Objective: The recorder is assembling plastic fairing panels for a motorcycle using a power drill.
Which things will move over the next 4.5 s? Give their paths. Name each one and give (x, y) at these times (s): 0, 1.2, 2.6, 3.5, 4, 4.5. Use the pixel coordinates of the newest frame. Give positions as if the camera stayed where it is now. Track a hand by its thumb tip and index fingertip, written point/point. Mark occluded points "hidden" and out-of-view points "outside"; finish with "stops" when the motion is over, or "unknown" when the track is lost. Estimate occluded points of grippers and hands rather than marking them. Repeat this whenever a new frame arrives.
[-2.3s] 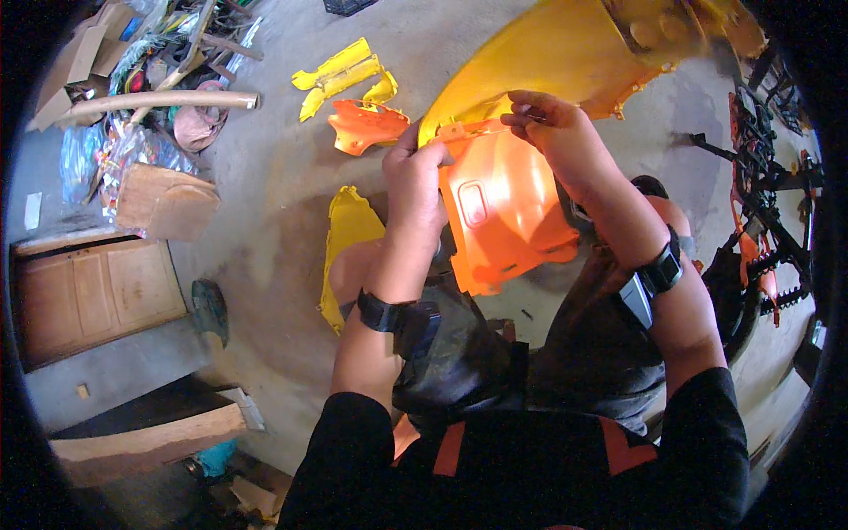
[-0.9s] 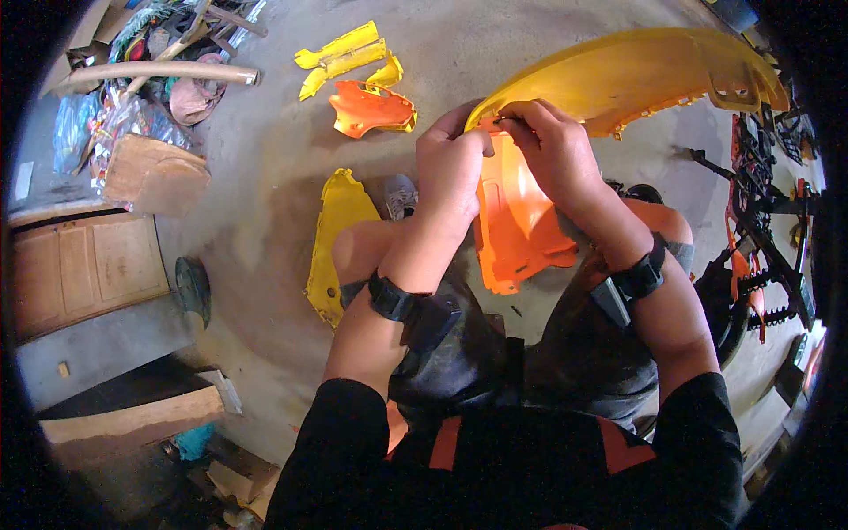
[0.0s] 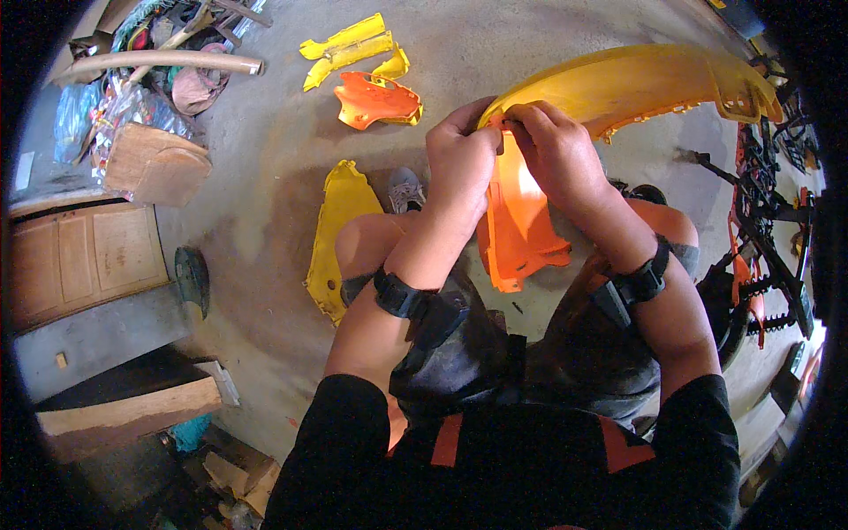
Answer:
large yellow fairing panel: (625, 82) (619, 85) (620, 103) (623, 112) stops
right hand: (516, 129)/(515, 116) (497, 123)/(519, 125) (505, 133)/(516, 131) (500, 134)/(507, 139) (506, 139)/(512, 137) (509, 146)/(515, 138)

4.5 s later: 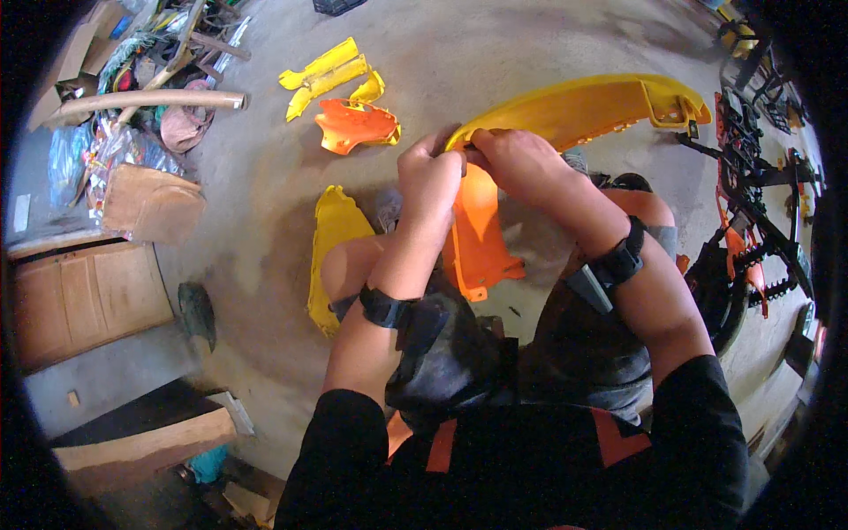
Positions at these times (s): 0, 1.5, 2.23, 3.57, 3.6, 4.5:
large yellow fairing panel: (583, 109) (442, 79) (415, 84) (447, 84) (449, 84) (442, 52)
curved orange plastic panel: (478, 231) (421, 205) (401, 195) (417, 209) (419, 206) (431, 199)
dark blue cordless drill: hidden (600, 311) (589, 318) (752, 345) (753, 322) (564, 115)
left hand: (458, 157)/(464, 128) (361, 153)/(363, 151) (354, 188)/(349, 163) (357, 154)/(358, 134) (361, 154)/(361, 134) (376, 134)/(371, 111)
right hand: (475, 156)/(481, 148) (616, 324)/(616, 323) (571, 328)/(581, 325) (718, 405)/(733, 311) (715, 388)/(731, 289) (587, 143)/(534, 105)

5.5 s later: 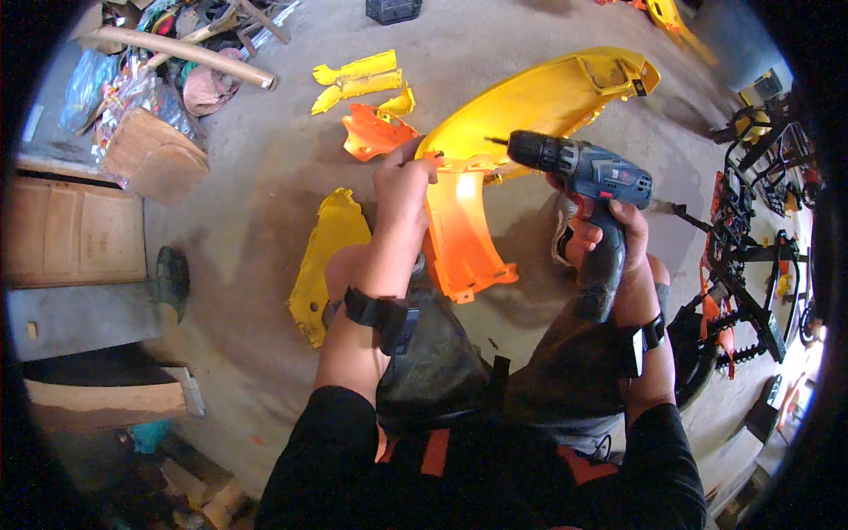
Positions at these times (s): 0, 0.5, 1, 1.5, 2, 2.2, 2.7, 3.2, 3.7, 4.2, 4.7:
large yellow fairing panel: (537, 103) (551, 113) (567, 119) (569, 127) (570, 132) (571, 129) (568, 130) (566, 131) (565, 132) (571, 133) (575, 150)
curved orange plastic panel: (461, 232) (458, 232) (470, 240) (467, 240) (465, 244) (467, 243) (467, 244) (466, 245) (466, 245) (471, 249) (465, 255)
dark blue cordless drill: (599, 183) (581, 190) (575, 186) (573, 186) (574, 185) (575, 184) (573, 187) (571, 187) (569, 188) (574, 188) (577, 191)
left hand: (432, 168)/(431, 139) (434, 167)/(435, 136) (449, 177)/(453, 145) (450, 177)/(453, 144) (450, 182)/(456, 148) (448, 180)/(453, 148) (451, 181)/(456, 148) (450, 180)/(456, 148) (451, 184)/(458, 151) (453, 187)/(461, 156) (459, 190)/(469, 161)
right hand: (617, 199)/(582, 194) (591, 209)/(561, 192) (581, 207)/(553, 185) (578, 208)/(552, 188) (577, 203)/(553, 191) (578, 201)/(554, 187) (577, 205)/(554, 195) (570, 199)/(551, 188) (573, 191)/(549, 190) (573, 215)/(557, 198) (575, 217)/(558, 204)

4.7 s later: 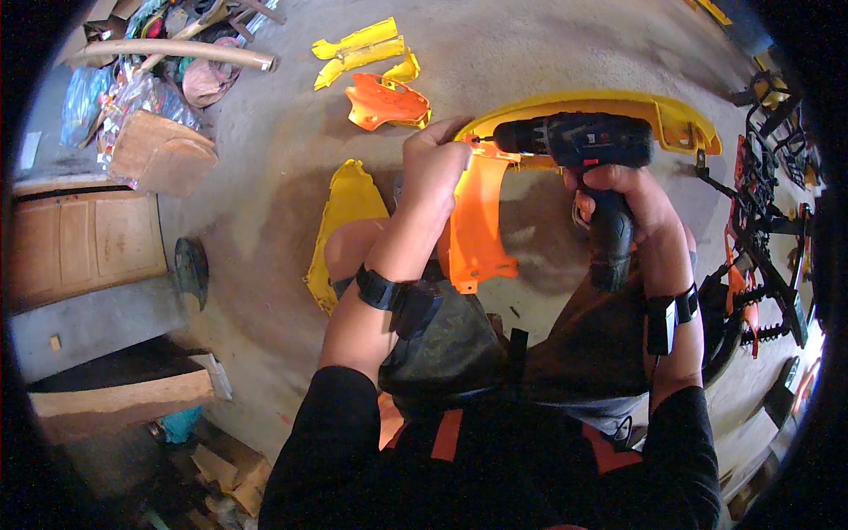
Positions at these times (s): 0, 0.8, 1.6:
large yellow fairing panel: (590, 105) (596, 110) (620, 140)
curved orange plastic panel: (477, 223) (484, 230) (488, 241)
left hand: (465, 153)/(475, 122) (476, 161)/(486, 129) (482, 168)/(491, 145)
right hand: (593, 178)/(574, 163) (582, 188)/(567, 179) (569, 197)/(562, 183)

